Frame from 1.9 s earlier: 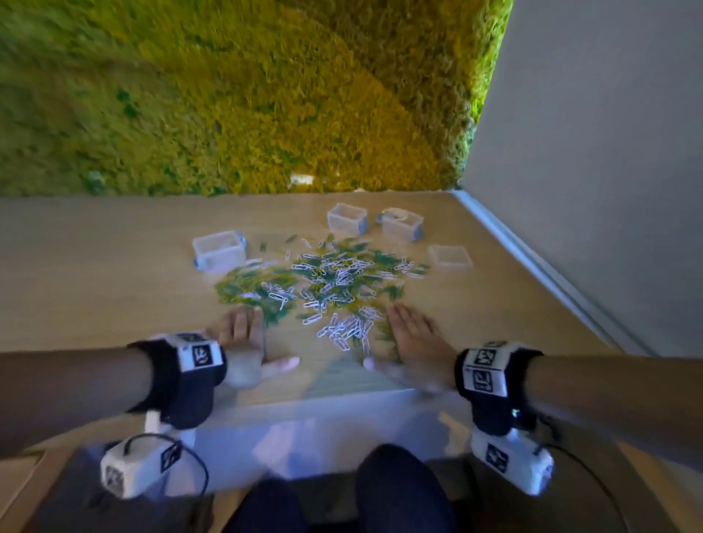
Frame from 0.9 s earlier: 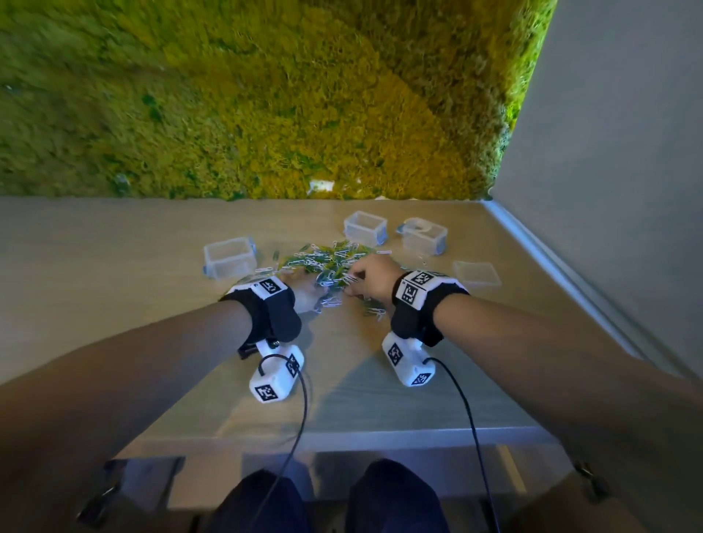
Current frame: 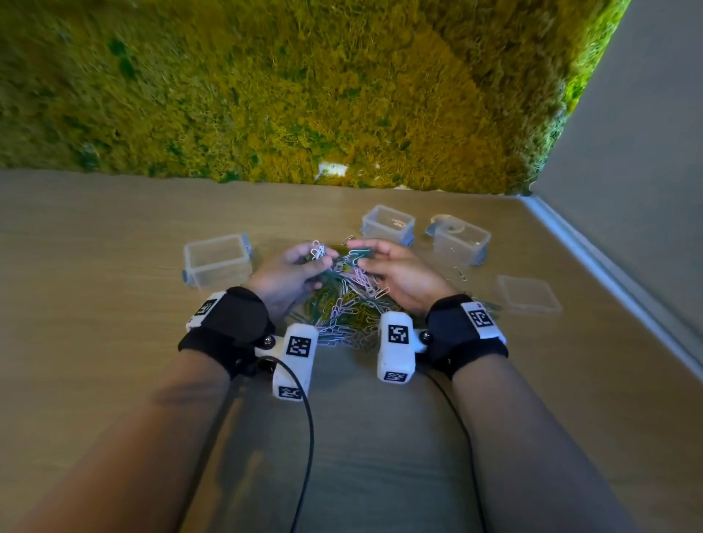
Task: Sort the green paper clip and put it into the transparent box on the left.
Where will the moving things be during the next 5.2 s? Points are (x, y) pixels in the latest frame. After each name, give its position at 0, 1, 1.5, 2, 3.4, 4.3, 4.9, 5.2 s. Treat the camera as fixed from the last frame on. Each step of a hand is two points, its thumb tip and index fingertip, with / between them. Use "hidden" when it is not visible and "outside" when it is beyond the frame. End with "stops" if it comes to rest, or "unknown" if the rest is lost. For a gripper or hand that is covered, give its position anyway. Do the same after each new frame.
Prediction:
bunch of green paper clips: hidden hidden hidden (367, 250) (401, 270) (294, 262) (275, 263) (294, 262)
left hand: (330, 260)/(336, 255) (320, 254)/(329, 234) (323, 245)/(345, 224) (344, 249)/(369, 253) (328, 269)/(338, 230) (297, 240)/(316, 232) (284, 239)/(295, 234) (302, 236)/(319, 233)
right hand: (357, 266)/(346, 247) (351, 281)/(342, 264) (379, 299)/(370, 274) (364, 259)/(357, 251) (391, 261)/(384, 257) (360, 252)/(357, 232) (334, 273)/(328, 264) (357, 246)/(346, 238)

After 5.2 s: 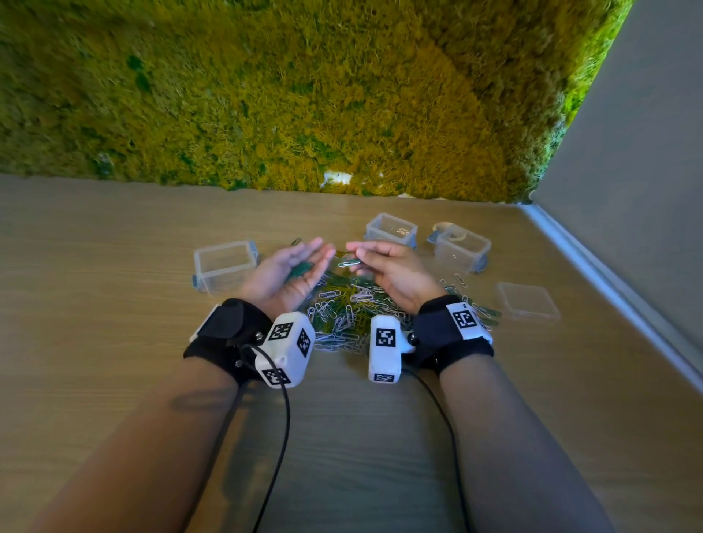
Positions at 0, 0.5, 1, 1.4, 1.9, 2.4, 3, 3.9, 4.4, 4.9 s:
bunch of green paper clips: (300, 269) (307, 281) (305, 277) (296, 272) (295, 276) (297, 275) (319, 284) (318, 283) (322, 283) (308, 280)
left hand: (307, 244)/(324, 241) (329, 268)/(343, 248) (321, 264)/(330, 239) (305, 249)/(318, 243) (302, 251)/(316, 248) (303, 252)/(317, 249) (328, 258)/(352, 263) (326, 259)/(345, 259) (319, 251)/(351, 266) (314, 254)/(336, 256)
right hand: (360, 254)/(349, 246) (360, 254)/(352, 240) (362, 264)/(353, 258) (341, 278)/(341, 276) (345, 266)/(340, 256) (345, 279)/(352, 288) (341, 254)/(337, 261) (344, 254)/(336, 252) (337, 267)/(333, 260) (359, 242)/(359, 249)

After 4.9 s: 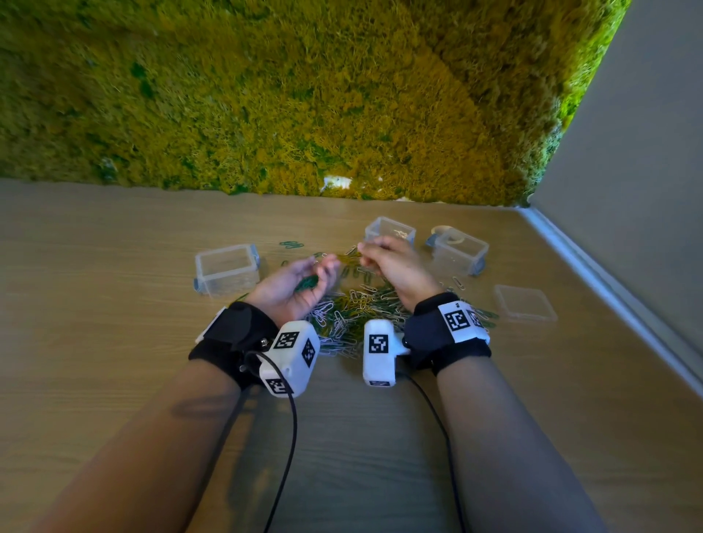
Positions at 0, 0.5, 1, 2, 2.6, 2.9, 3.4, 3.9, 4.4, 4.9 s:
bunch of green paper clips: (308, 282) (225, 237) (221, 280) stops
bunch of green paper clips: hidden hidden hidden hidden hidden hidden hidden hidden (283, 290) (258, 281)
left hand: (313, 257)/(335, 259) (237, 201)/(237, 221) (250, 353)/(234, 325) (295, 285)/(305, 282) (291, 265)/(310, 266) (298, 272)/(314, 262) (295, 270)/(311, 256) (286, 248)/(305, 249) (300, 263)/(329, 269) (274, 259)/(276, 256)
right hand: (358, 245)/(358, 252) (359, 255)/(353, 248) (310, 331)/(302, 301) (346, 279)/(340, 270) (318, 297)/(323, 295) (327, 269)/(325, 269) (320, 282)/(317, 288) (318, 328)/(319, 323) (294, 288)/(289, 283) (298, 323)/(300, 308)

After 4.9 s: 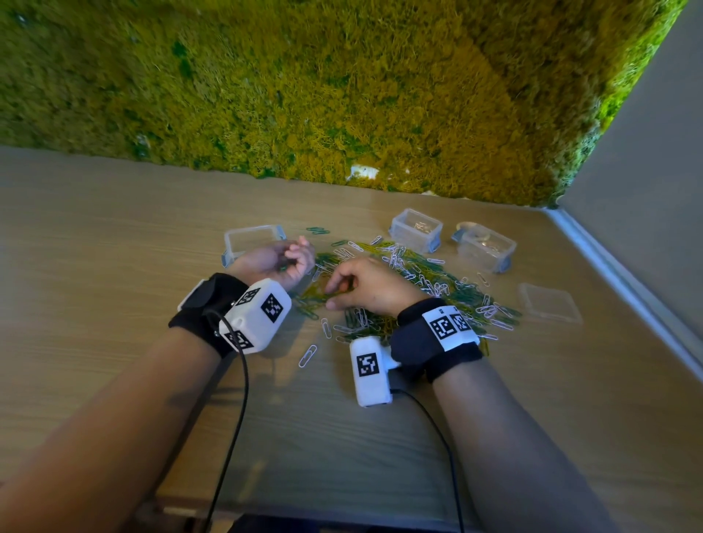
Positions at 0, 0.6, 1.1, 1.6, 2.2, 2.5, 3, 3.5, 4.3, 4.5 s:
bunch of green paper clips: (288, 264) (299, 266) (313, 275) (308, 279) (299, 269) (295, 264) (300, 272) (303, 270) (321, 279) (324, 283)
left hand: (304, 243)/(308, 240) (314, 249)/(335, 248) (336, 256)/(355, 260) (334, 263)/(347, 247) (312, 245)/(300, 247) (310, 251)/(313, 248) (322, 254)/(329, 257) (323, 250)/(336, 251) (334, 260)/(361, 267) (337, 258)/(362, 266)
right hand: (325, 307)/(327, 292) (351, 271)/(348, 263) (344, 251)/(337, 253) (338, 270)/(345, 245) (341, 309)/(344, 304) (351, 273)/(348, 277) (350, 269)/(345, 259) (349, 271)/(348, 267) (355, 244)/(355, 253) (347, 249)/(340, 255)

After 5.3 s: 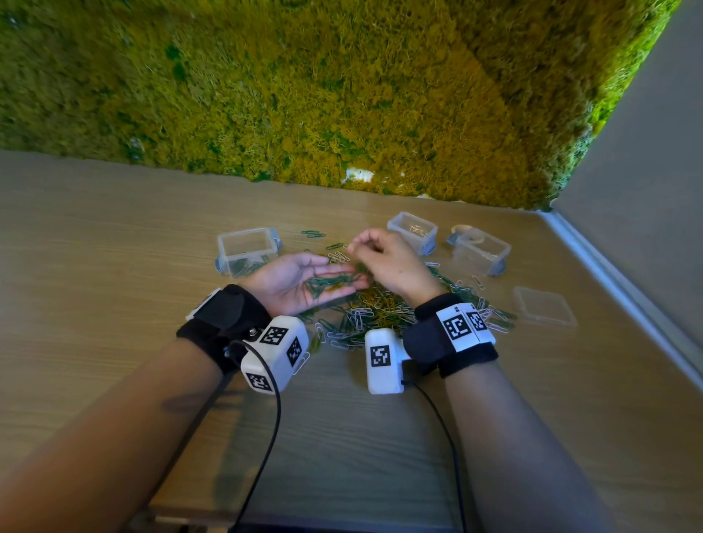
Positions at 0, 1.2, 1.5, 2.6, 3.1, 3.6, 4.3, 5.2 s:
pile of mixed-color paper clips: (368, 308) (376, 295) (367, 301) stops
bunch of green paper clips: (322, 285) hidden hidden (324, 280) (301, 269) (311, 277) (319, 281) (311, 286)
linked white paper clips: hidden hidden hidden hidden hidden hidden (359, 284) (334, 277)
left hand: (328, 261)/(357, 275) (306, 256)/(302, 258) (312, 260)/(310, 257) (328, 254)/(356, 264) (316, 246)/(308, 260) (330, 255)/(336, 263) (347, 258)/(354, 270) (345, 261)/(345, 265)
right hand: (351, 246)/(349, 252) (426, 261)/(432, 268) (451, 308)/(462, 300) (375, 240)/(368, 238) (386, 284)/(381, 268) (376, 267)/(367, 247) (364, 248)/(349, 237) (354, 258)/(352, 253)

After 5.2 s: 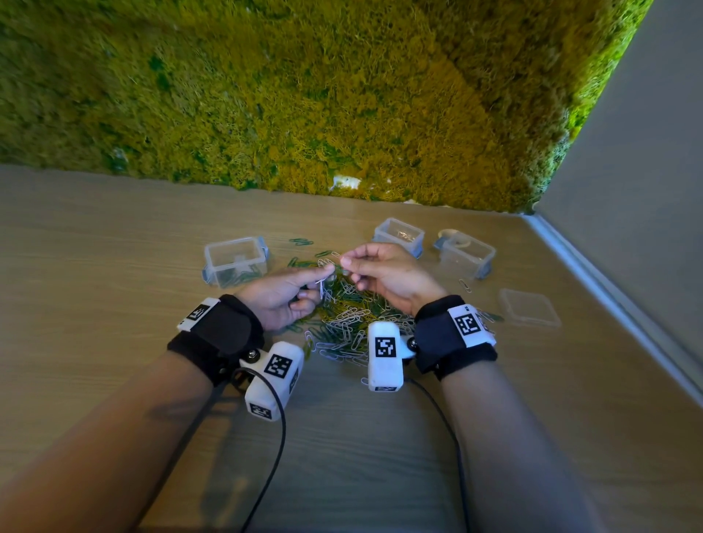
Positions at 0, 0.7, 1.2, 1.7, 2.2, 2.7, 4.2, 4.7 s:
bunch of green paper clips: (300, 295) hidden hidden (313, 292) (294, 289) (264, 252) (237, 276) (237, 276)
left hand: (334, 269)/(333, 272) (327, 257)/(325, 271) (327, 257)/(319, 272) (319, 268)/(345, 274) (316, 267)/(321, 269) (280, 232)/(271, 243) (325, 291)/(331, 279) (325, 275)/(321, 269)
right hand: (342, 266)/(340, 261) (340, 253)/(330, 262) (357, 252)/(348, 248) (336, 252)/(321, 251) (373, 300)/(374, 295) (364, 266)/(360, 269) (327, 287)/(322, 273) (331, 271)/(327, 262)

